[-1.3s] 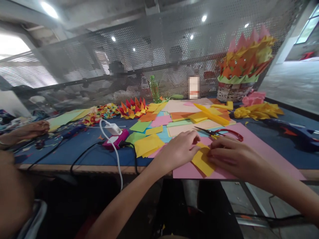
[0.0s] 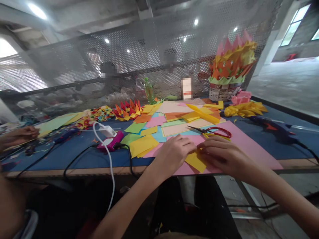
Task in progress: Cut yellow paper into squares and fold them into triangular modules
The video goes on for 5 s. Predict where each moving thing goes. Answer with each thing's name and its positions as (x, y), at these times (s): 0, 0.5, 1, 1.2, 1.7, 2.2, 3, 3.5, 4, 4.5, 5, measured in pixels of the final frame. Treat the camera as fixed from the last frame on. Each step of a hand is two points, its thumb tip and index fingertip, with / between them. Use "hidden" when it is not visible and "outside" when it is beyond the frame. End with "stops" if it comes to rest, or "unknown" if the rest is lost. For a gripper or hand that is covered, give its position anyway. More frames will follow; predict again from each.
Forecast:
small folded yellow paper square: (196, 160) (196, 160) (199, 163) (198, 162) (199, 159) (190, 147) (187, 147) (187, 145) (185, 148) (189, 146) (189, 148)
left hand: (192, 151)/(195, 152) (193, 152)/(196, 152) (195, 157)/(197, 153) (194, 156)/(196, 151) (193, 158)/(194, 148) (195, 163)/(196, 155) (183, 146)/(184, 148) (184, 144)/(184, 144) (182, 161)/(186, 152) (177, 155)/(185, 145) (182, 157)/(186, 154)
right hand: (205, 155)/(201, 156) (205, 155)/(199, 156) (201, 161)/(198, 154) (201, 158)/(198, 153) (206, 154)/(198, 149) (203, 155)/(195, 147) (203, 163)/(192, 154) (201, 162)/(194, 159) (204, 162)/(194, 158) (196, 157)/(194, 156) (200, 158)/(193, 151)

